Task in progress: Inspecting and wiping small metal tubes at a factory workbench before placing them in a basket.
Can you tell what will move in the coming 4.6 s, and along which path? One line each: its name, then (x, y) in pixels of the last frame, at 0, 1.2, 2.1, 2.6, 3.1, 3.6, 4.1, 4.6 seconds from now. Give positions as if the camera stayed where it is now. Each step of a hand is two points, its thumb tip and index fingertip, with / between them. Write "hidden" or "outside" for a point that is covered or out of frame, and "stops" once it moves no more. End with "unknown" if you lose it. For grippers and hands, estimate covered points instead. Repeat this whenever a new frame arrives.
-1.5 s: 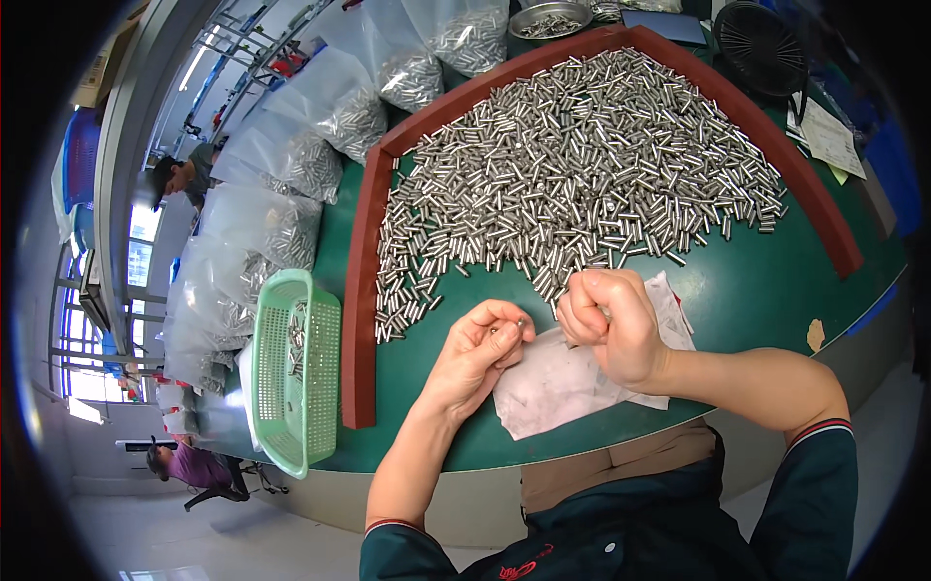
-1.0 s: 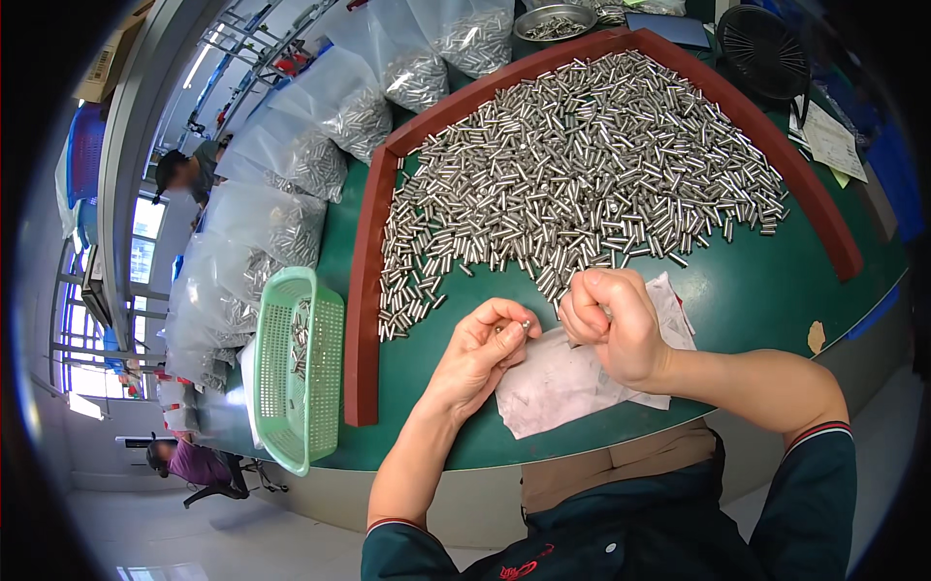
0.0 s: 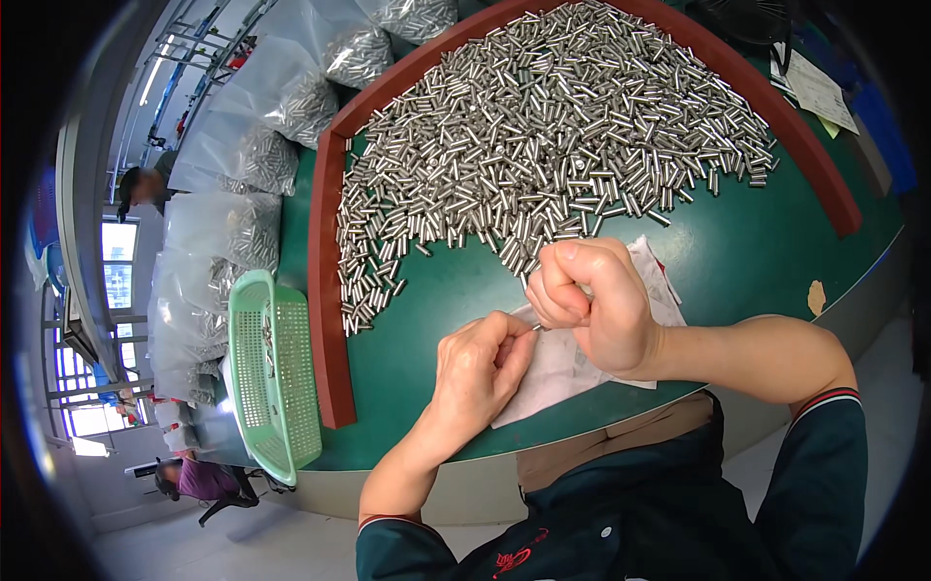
few small metal tubes: (532, 328) (494, 309) (370, 299) (383, 298) (455, 287) (453, 286) (434, 283) (430, 288)
left hand: (525, 339)/(514, 340) (491, 313)/(494, 300) (396, 276)/(396, 282) (409, 272)/(404, 280) (459, 292)/(466, 279) (444, 286)/(461, 277) (423, 280)/(443, 269) (415, 276)/(430, 278)
right hand: (557, 259)/(585, 309) (545, 248)/(577, 302) (551, 249)/(585, 296) (549, 244)/(583, 295) (548, 239)/(582, 290) stops

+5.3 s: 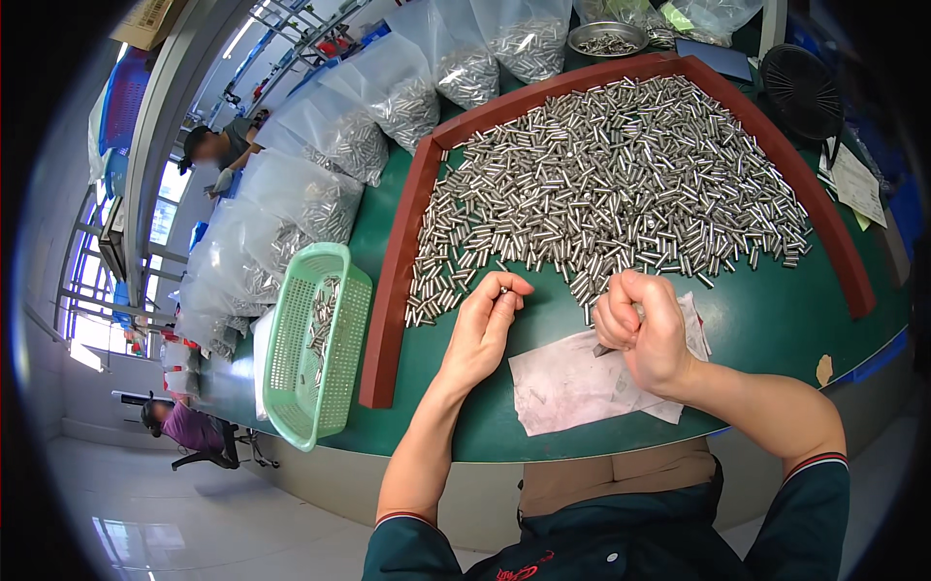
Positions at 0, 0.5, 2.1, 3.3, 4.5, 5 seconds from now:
few small metal tubes: (503, 290) hidden (583, 353) (553, 323) (537, 307) (539, 308)
left hand: (509, 297)/(521, 293) (570, 356)/(574, 341) (574, 359)/(560, 355) (544, 324)/(548, 325) (531, 300)/(536, 301) (536, 309)/(538, 303)

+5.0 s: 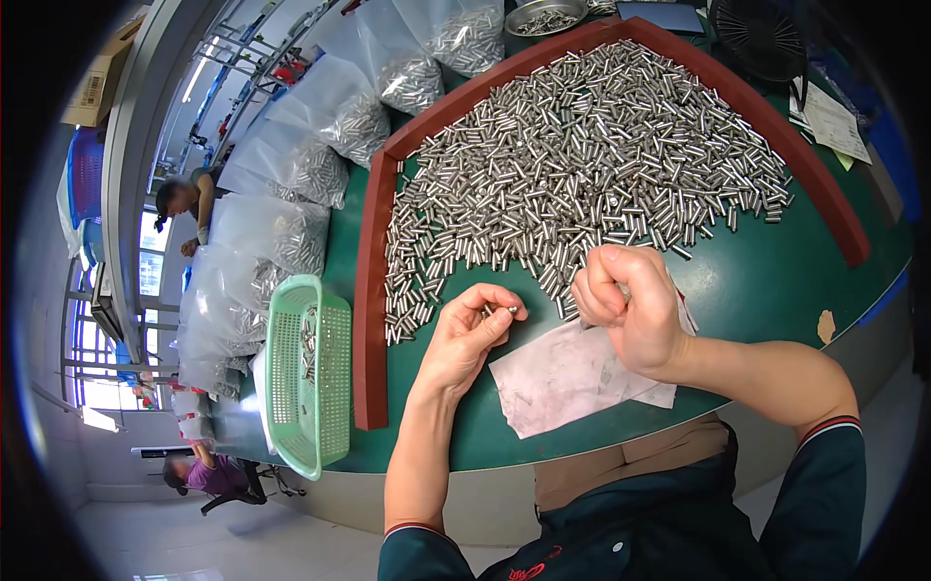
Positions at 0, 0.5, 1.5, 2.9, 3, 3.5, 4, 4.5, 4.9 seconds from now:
stained pinkish-white cloth: (580, 370) (580, 370) (580, 370) (580, 370) (580, 370) (580, 370) (580, 370) (594, 390) (500, 468)
few small metal tubes: (511, 309) (552, 326) (563, 347) (505, 308) (496, 316) hidden hidden hidden hidden
left hand: (507, 311)/(509, 304) (537, 330)/(534, 327) (556, 352)/(547, 352) (493, 300)/(515, 292) (484, 291)/(513, 290) (257, 351)/(261, 344) (489, 367)/(474, 344) (536, 359)/(522, 346) (484, 447)/(491, 436)
right hand: (602, 251)/(622, 306) (603, 249)/(623, 305) (590, 275)/(608, 325) (615, 235)/(635, 287) (612, 238)/(632, 288) (605, 373)/(631, 359) (639, 288)/(652, 286) (633, 279)/(646, 282) (643, 270)/(658, 279)

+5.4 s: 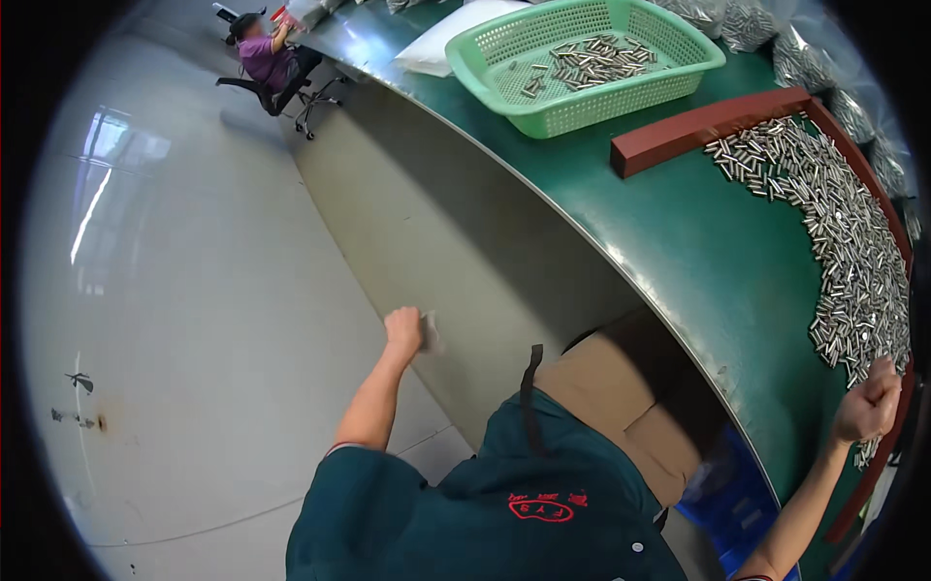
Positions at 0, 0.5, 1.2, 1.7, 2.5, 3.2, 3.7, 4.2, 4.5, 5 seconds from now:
stained pinkish-white cloth: (431, 333) (467, 300) (798, 456) (779, 397) stops
left hand: (408, 323)/(409, 319) (429, 300)/(421, 301) (800, 419)/(796, 401) (725, 466)/(790, 413) (803, 266)/(811, 264) (810, 266)/(816, 266) (639, 172)/(630, 180) (405, 221)/(410, 226) (406, 228)/(408, 227) (403, 219)/(409, 238)

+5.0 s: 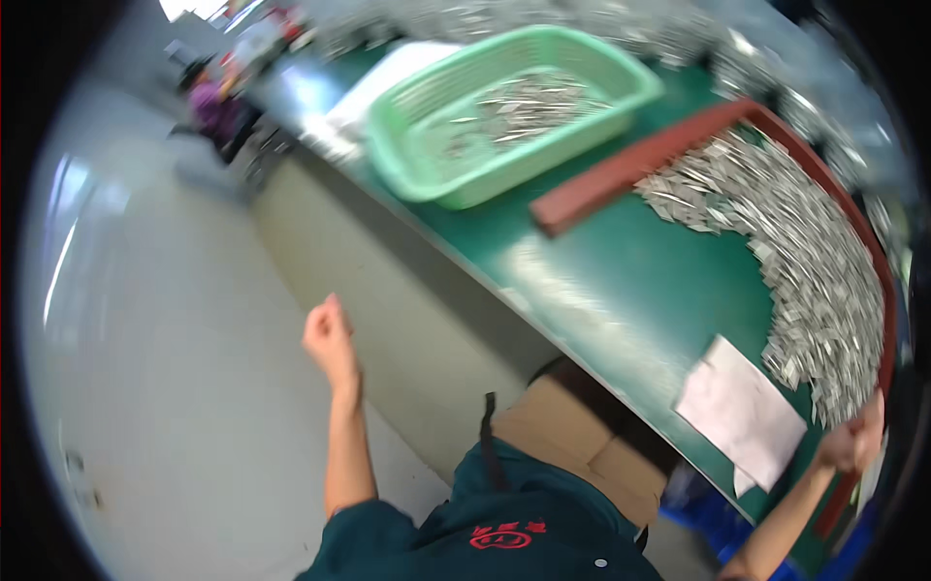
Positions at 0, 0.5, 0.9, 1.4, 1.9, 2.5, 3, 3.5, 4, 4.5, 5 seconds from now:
small metal hand tool: hidden hidden hidden hidden hidden (847, 409) (847, 411) (839, 414) (807, 402) (807, 401) hidden
few small metal tubes: hidden hidden hidden hidden (753, 348) (762, 298) (762, 299) (746, 386) (742, 378) (741, 378) (750, 357)
left hand: (329, 302)/(338, 319) (724, 333)/(742, 329) (743, 347)/(759, 345) (741, 360)/(755, 356) (747, 344)/(749, 336) (759, 294)/(762, 295) (761, 295)/(761, 295) (737, 382)/(744, 379) (733, 374)/(740, 372) stops
right hand: (867, 418)/(869, 398) (845, 402)/(840, 412) (832, 399)/(832, 410) (833, 400)/(829, 410) (848, 395)/(836, 408) (864, 385)/(839, 408) (862, 388)/(839, 412) (857, 386)/(830, 416) (824, 374)/(800, 405) (819, 379)/(799, 406) (815, 381)/(791, 407)

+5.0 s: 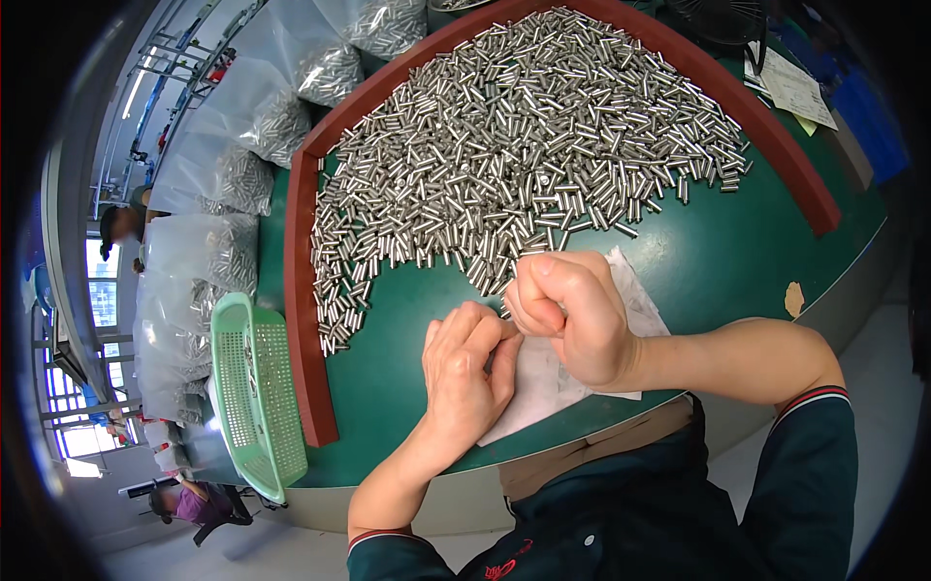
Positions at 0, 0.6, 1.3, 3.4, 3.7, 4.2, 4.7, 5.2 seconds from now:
few small metal tubes: (493, 321) (455, 309) (414, 307) (445, 278) (437, 272) (436, 285) (440, 281) (496, 336)
left hand: (510, 339)/(504, 341) (444, 308)/(456, 296) (449, 284)/(446, 293) (461, 275)/(453, 275) (425, 279)/(433, 273) (424, 290)/(423, 289) (432, 285)/(447, 273) (499, 346)/(489, 342)

